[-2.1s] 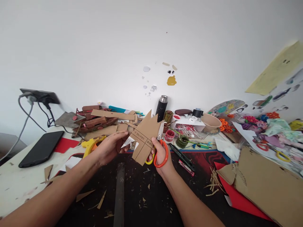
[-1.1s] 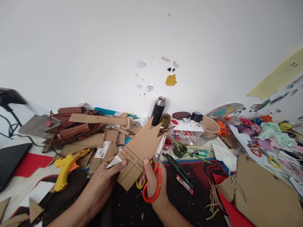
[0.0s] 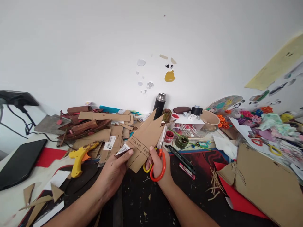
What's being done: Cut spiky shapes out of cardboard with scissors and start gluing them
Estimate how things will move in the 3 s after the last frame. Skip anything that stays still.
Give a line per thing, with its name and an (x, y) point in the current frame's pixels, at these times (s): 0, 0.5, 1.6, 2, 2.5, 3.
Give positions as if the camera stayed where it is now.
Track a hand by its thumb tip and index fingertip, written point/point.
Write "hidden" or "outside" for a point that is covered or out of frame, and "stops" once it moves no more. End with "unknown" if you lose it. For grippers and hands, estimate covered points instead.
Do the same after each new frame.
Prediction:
scissors with red and yellow handles: (158, 152) (153, 158) (156, 153) stops
left hand: (136, 150)/(135, 142) (131, 146)/(128, 139) (132, 151)/(134, 143) (132, 151)/(134, 142) (131, 152)/(132, 142) (134, 151)/(133, 145)
right hand: (149, 145)/(150, 153) (143, 149)/(145, 157) (147, 147)/(149, 153) (149, 146)/(151, 153) stops

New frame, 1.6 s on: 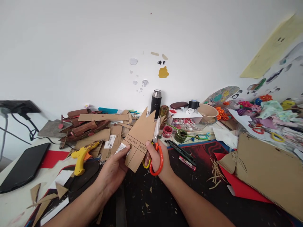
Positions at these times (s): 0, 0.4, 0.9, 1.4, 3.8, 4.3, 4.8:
spiky cardboard piece: (141, 137) (141, 136) (140, 137) (140, 138) (149, 130) (146, 130) (152, 127)
scissors with red and yellow handles: (154, 146) (156, 145) (156, 145) (156, 146) (164, 144) (163, 145) (170, 141)
black thermos with steel rim: (156, 103) (156, 103) (156, 103) (156, 103) (156, 103) (150, 100) (143, 97)
right hand: (145, 140)/(148, 147) (147, 139)/(150, 147) (148, 138)/(150, 147) (147, 139)/(150, 148) (159, 134)/(155, 140) (157, 134)/(152, 140) (165, 130)/(160, 138)

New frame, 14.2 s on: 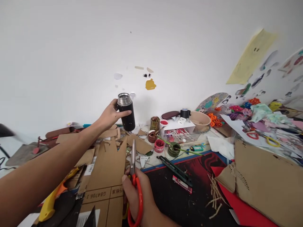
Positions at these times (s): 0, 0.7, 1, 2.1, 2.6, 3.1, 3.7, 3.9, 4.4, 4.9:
spiky cardboard piece: (107, 178) (111, 175) (113, 174) (118, 169) (121, 177) (122, 180) (119, 180) (115, 190) (106, 203) (104, 219)
scissors with red and yellow handles: (133, 180) (131, 179) (132, 176) (138, 169) (144, 163) (145, 163) (142, 167) (137, 170) (130, 181) (124, 188)
black thermos with steel rim: (126, 112) (147, 116) stops
left hand: (131, 111)/(125, 103) (151, 116)/(145, 110) (150, 115)/(143, 110) (112, 169)/(117, 163) (115, 187)/(116, 174) (115, 195)/(112, 187) (113, 180)/(117, 168) (110, 171)/(113, 159) (107, 176)/(113, 170) (112, 180)/(113, 180)
right hand: (120, 175)/(120, 179) (114, 173)/(116, 179) (120, 171)/(121, 177) (126, 167)/(131, 170) (135, 157)/(138, 163) (135, 157)/(140, 165) (130, 162)/(136, 169) (124, 170)/(131, 175) (114, 184)/(122, 186) (108, 194)/(116, 195)

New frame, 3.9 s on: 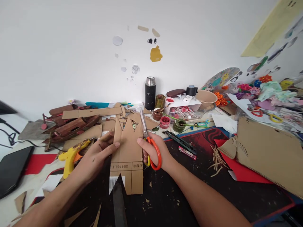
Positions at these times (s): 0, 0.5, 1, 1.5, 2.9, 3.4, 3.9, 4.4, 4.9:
spiky cardboard piece: (128, 155) (121, 165) (121, 176) (129, 155) (92, 149) (89, 163) (109, 145) (117, 134) (84, 120)
scissors with red and yellow handles: (147, 140) (140, 149) (136, 154) (149, 139) (146, 139) (144, 143) (149, 139) (148, 139) (132, 158)
left hand: (121, 140)/(122, 132) (119, 144)/(124, 139) (123, 148)/(124, 148) (117, 137)/(113, 126) (88, 131)/(93, 142) (79, 144)/(90, 153) (118, 146)/(116, 142) (116, 134)/(118, 135) (76, 115)/(84, 116)
right hand: (135, 139)/(141, 144) (127, 151)/(134, 153) (122, 158)/(129, 160) (137, 137)/(142, 144) (135, 135)/(139, 143) (135, 136)/(136, 148) (139, 134)/(142, 142) (135, 136)/(140, 140) (127, 158)/(120, 162)

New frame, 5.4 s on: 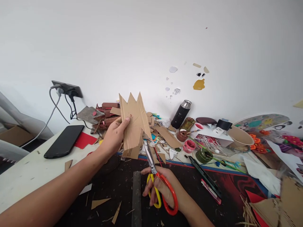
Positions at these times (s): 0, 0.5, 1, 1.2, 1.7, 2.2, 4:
spiky cardboard piece: (134, 122) (139, 125) (140, 127) (140, 126) (139, 124) (136, 121) (198, 164)
scissors with red and yellow handles: (155, 175) (153, 178) (152, 178) (152, 178) (150, 179) (151, 178) hidden
left hand: (132, 117)/(134, 118) (136, 121)/(137, 121) (140, 123)/(140, 123) (139, 121)/(139, 122) (137, 120)/(138, 120) (137, 120)/(137, 119) (124, 166)/(126, 155)
right hand: (153, 177)/(141, 174) (148, 179)/(138, 177) (144, 180)/(137, 178) (144, 181)/(135, 179) (145, 183)/(135, 179) (147, 182)/(136, 177) unknown

